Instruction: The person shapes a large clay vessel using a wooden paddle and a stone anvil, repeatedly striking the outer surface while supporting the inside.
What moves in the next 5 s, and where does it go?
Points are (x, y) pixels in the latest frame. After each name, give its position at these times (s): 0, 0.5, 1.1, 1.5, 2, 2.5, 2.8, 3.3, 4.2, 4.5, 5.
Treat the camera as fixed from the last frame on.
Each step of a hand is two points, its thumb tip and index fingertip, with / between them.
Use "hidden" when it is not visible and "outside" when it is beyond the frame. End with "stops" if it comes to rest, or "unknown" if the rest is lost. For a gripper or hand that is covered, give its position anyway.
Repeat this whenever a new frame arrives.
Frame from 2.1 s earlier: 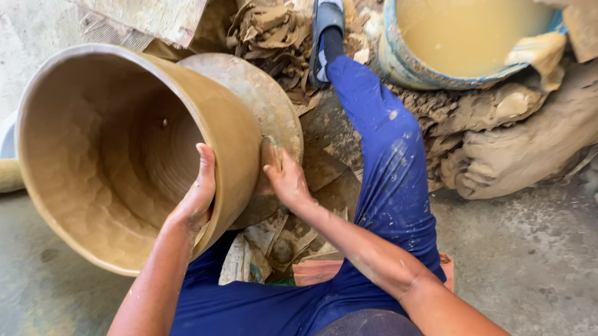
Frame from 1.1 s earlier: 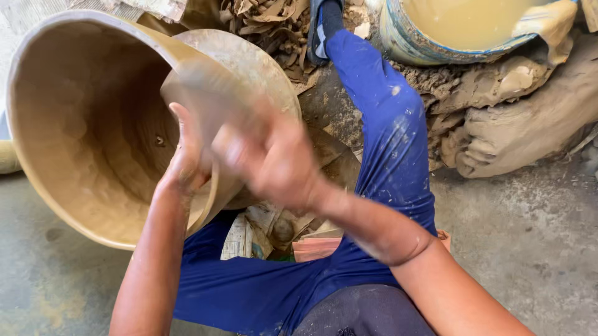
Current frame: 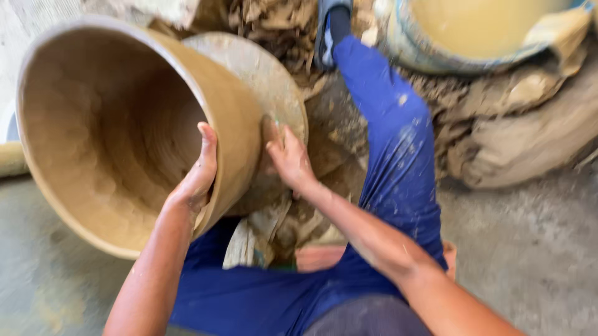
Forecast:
large clay pot: (138, 135) (141, 132) (139, 153) (131, 146) (144, 137) (146, 161) (138, 140) (137, 145) (142, 134) (143, 133) (152, 136)
grooved wooden paddle: (271, 140) (287, 122) (278, 84) (247, 141) (271, 143) (279, 113) (270, 138) (287, 96) (276, 139) (237, 137) (277, 135)
round pottery turntable: (224, 124) (226, 124) (224, 139) (220, 131) (228, 127) (227, 147) (223, 124) (221, 131) (224, 119) (226, 120) (229, 124)
left hand: (201, 127)/(240, 136) (197, 127)/(242, 134) (167, 118)/(223, 107) (185, 114)/(233, 121) (202, 137)/(235, 146) (177, 134)/(224, 127) (196, 133)/(227, 143) (173, 127)/(220, 126) (195, 136)/(229, 141) (191, 109)/(231, 118) (202, 135)/(234, 143)
right hand: (268, 144)/(273, 125) (282, 121)/(291, 100) (275, 110)/(278, 82) (248, 143)/(252, 117) (270, 147)/(280, 128) (277, 123)/(282, 97) (270, 140)/(280, 119) (283, 104)/(293, 79) (283, 141)/(287, 122) (244, 154)/(246, 117) (276, 142)/(280, 116)

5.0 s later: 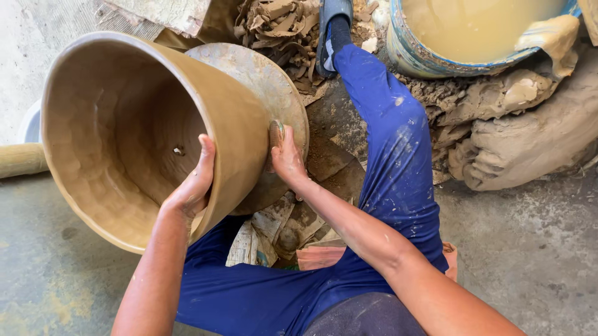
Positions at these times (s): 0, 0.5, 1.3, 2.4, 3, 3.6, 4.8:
large clay pot: (154, 141) (154, 158) (153, 148) (152, 140) (137, 150) (91, 167) (231, 84)
grooved wooden paddle: (277, 140) (286, 98) (291, 99) (279, 144) (278, 158) outside hidden
round pottery turntable: (229, 129) (227, 146) (229, 136) (226, 133) (214, 147) (170, 198) (255, 131)
left hand: (203, 140)/(235, 148) (176, 129)/(223, 124) (184, 133)/(225, 128) (219, 128)/(244, 143) (94, 192)/(148, 148) outside (214, 192)/(229, 188)
right hand: (276, 147)/(279, 121) (279, 112)/(288, 87) (287, 109)/(297, 81) (275, 152)/(281, 136) (281, 156)/(291, 139) (488, 16)/outside (184, 125)/(176, 67)

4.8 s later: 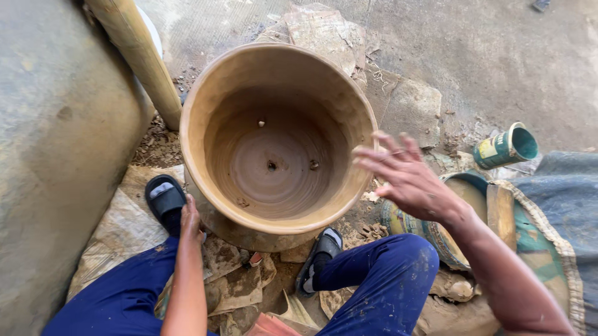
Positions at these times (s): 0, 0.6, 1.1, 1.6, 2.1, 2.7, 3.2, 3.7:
large clay pot: (278, 140) (282, 131) (292, 131) (297, 121) (283, 119) (285, 119) (240, 133) (240, 133)
round pottery turntable: (262, 182) (256, 173) (264, 168) (267, 158) (258, 159) (255, 159) (247, 165) (247, 165)
left hand: (188, 196)/(190, 202) (259, 230)/(251, 233) (266, 228)/(271, 233) (251, 215)/(257, 219) (273, 221)/(270, 225) (246, 217)/(250, 220) (207, 235)/(215, 229) (173, 223)/(177, 226)
right hand: (385, 190)/(371, 148) (320, 221)/(329, 194) (311, 222)/(318, 200) (295, 222)/(303, 199) (284, 219)/(291, 198) (287, 206)/(295, 195) (298, 218)/(286, 187) (402, 294)/(417, 304)

